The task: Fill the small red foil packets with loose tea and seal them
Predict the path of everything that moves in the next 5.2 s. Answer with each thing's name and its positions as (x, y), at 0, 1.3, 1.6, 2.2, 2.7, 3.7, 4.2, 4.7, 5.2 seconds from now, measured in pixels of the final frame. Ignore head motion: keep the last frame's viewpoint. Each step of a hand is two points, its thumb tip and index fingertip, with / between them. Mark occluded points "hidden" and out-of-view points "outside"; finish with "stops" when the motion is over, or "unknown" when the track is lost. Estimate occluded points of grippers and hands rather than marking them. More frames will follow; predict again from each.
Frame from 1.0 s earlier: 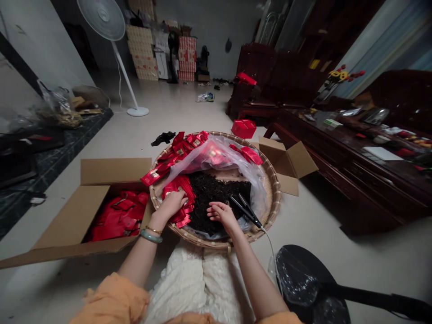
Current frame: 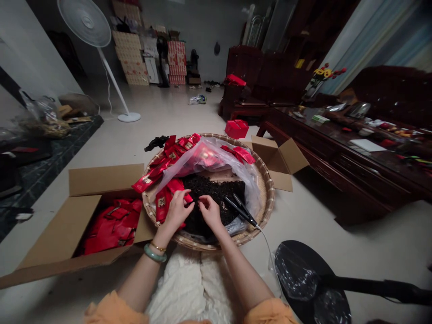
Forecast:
red foil tea packet: (188, 198) (179, 206) (182, 204) (187, 197) (191, 194) (199, 208) (198, 206) (193, 203) (193, 203)
left hand: (192, 202)/(191, 191) (180, 198)/(183, 200) (181, 195)/(182, 199) (184, 198)/(184, 202) (189, 190)/(190, 187) (193, 216)/(201, 198) (193, 213)/(199, 197) (189, 209)/(192, 194) (190, 209)/(193, 194)
right hand: (200, 202)/(198, 199) (188, 215)/(177, 204) (187, 210)/(181, 201) (188, 207)/(187, 208) (191, 193)/(185, 199) (211, 192)/(191, 202) (214, 192)/(196, 204) (207, 217)/(218, 198) (205, 221)/(210, 202)

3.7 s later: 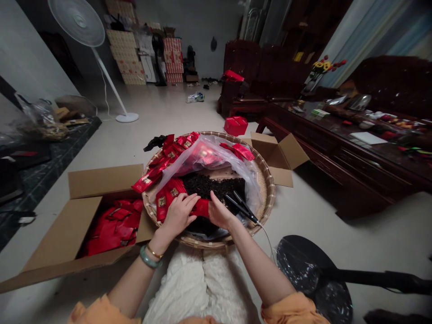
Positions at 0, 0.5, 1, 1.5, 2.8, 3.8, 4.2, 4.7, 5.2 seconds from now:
red foil tea packet: (199, 207) (198, 205) (193, 202) (193, 202) (193, 203) (205, 201) stops
handful of loose dark tea: hidden hidden hidden (215, 205) (218, 200) (220, 188) (219, 189) (215, 191) (213, 191)
left hand: (193, 215)/(201, 197) (193, 212)/(198, 196) (189, 208)/(191, 193) (190, 208)/(192, 193) (189, 209)/(190, 195) (204, 208)/(203, 193) stops
right hand: (210, 190)/(190, 201) (213, 191)/(196, 203) (208, 215)/(218, 196) (205, 220)/(210, 200) (226, 193)/(221, 192) (235, 177)/(225, 177) (235, 178)/(223, 177) (229, 177)/(211, 179) (222, 179)/(210, 181)

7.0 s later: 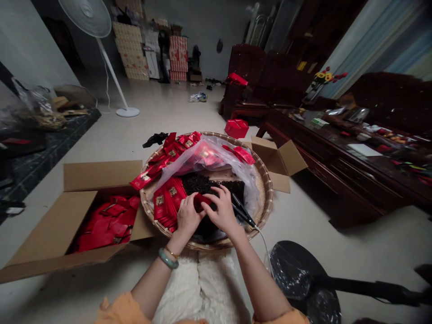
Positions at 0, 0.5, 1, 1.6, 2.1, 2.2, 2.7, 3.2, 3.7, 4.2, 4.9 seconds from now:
red foil tea packet: (200, 202) (201, 205) (201, 204) (202, 204) (211, 201) (210, 206) (209, 214) (204, 210) (201, 209) (199, 211) (200, 206)
left hand: (202, 207)/(197, 194) (204, 209)/(199, 196) (203, 210)/(199, 196) (204, 208)/(200, 195) (193, 201)/(195, 192) (202, 202)/(201, 193) (210, 207)/(209, 209) (202, 202)/(205, 206) (206, 215)/(204, 205) (200, 214)/(204, 206) (204, 210)/(202, 195)
right hand: (205, 203)/(204, 196) (207, 195)/(201, 193) (209, 198)/(203, 195) (207, 205)/(205, 200) (225, 194)/(224, 194) (223, 197)/(221, 197) (214, 200)/(216, 202) (209, 204)/(210, 199) (211, 210)/(211, 194) (203, 217)/(204, 213) (212, 205)/(206, 203)

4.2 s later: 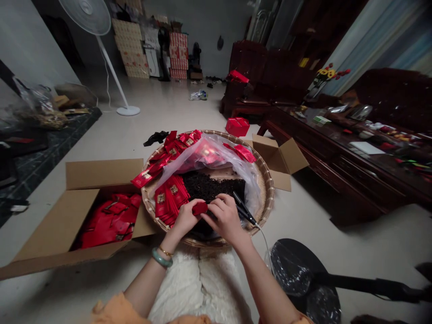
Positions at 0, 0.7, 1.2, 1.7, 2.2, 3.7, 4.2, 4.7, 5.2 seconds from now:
red foil tea packet: (200, 209) (201, 203) (196, 206) (195, 205) (202, 200) (206, 207) (209, 212) (210, 217) (209, 217)
left hand: (201, 212)/(205, 203) (205, 207)/(203, 193) (203, 206)/(201, 191) (202, 205)/(199, 190) (205, 204)/(204, 188) (206, 199)/(206, 196) (208, 204)/(207, 203) (212, 210)/(210, 205) (210, 208)/(212, 213)
right hand: (204, 215)/(205, 210) (213, 203)/(207, 201) (211, 215)/(212, 202) (216, 207)/(214, 205) (213, 197)/(208, 191) (207, 209)/(205, 204) (213, 206)/(211, 205) stops

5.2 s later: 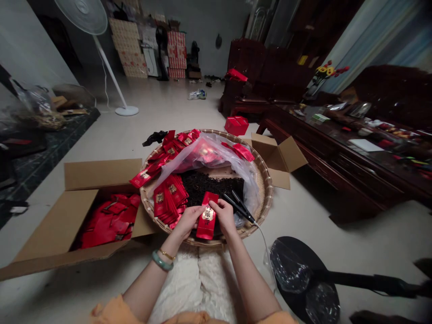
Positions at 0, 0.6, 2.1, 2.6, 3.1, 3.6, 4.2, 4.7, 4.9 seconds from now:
red foil tea packet: (207, 216) (204, 214) (200, 224) (200, 224) (200, 224) (199, 225) stops
black handheld heat sealer: (240, 207) (239, 206) (222, 203) (221, 203) (221, 204) stops
left hand: (208, 207)/(210, 212) (209, 212)/(208, 210) (200, 202)/(215, 221) (200, 203)/(216, 223) (200, 203)/(215, 224) (200, 204)/(215, 226) stops
right hand: (210, 202)/(211, 204) (229, 201)/(232, 193) (217, 206)/(216, 200) (216, 207)/(215, 200) (216, 207)/(214, 200) (216, 208)/(213, 203) stops

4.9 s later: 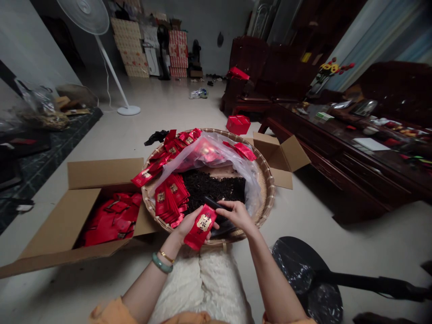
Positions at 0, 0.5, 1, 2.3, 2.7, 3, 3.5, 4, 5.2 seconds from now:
red foil tea packet: (200, 227) (201, 228) (202, 222) (224, 162) (222, 150) (227, 154) stops
black handheld heat sealer: (222, 207) (223, 208) (238, 206) (233, 207) stops
red foil tea packet: hidden hidden hidden (169, 194) (162, 196) (162, 197) (166, 198) hidden (197, 223)
left hand: (202, 206)/(216, 225) (203, 206)/(217, 225) (200, 203)/(215, 220) (173, 194)/(173, 186) (167, 200)/(160, 190) (168, 201)/(161, 192) (171, 199)/(168, 195) unknown
right hand: (216, 210)/(215, 204) (217, 211)/(215, 205) (233, 204)/(238, 198) (235, 159)/(235, 163) (236, 149)/(232, 151) (236, 155)/(238, 148) (213, 185)/(211, 181) (213, 186)/(210, 181) (203, 212)/(202, 195)

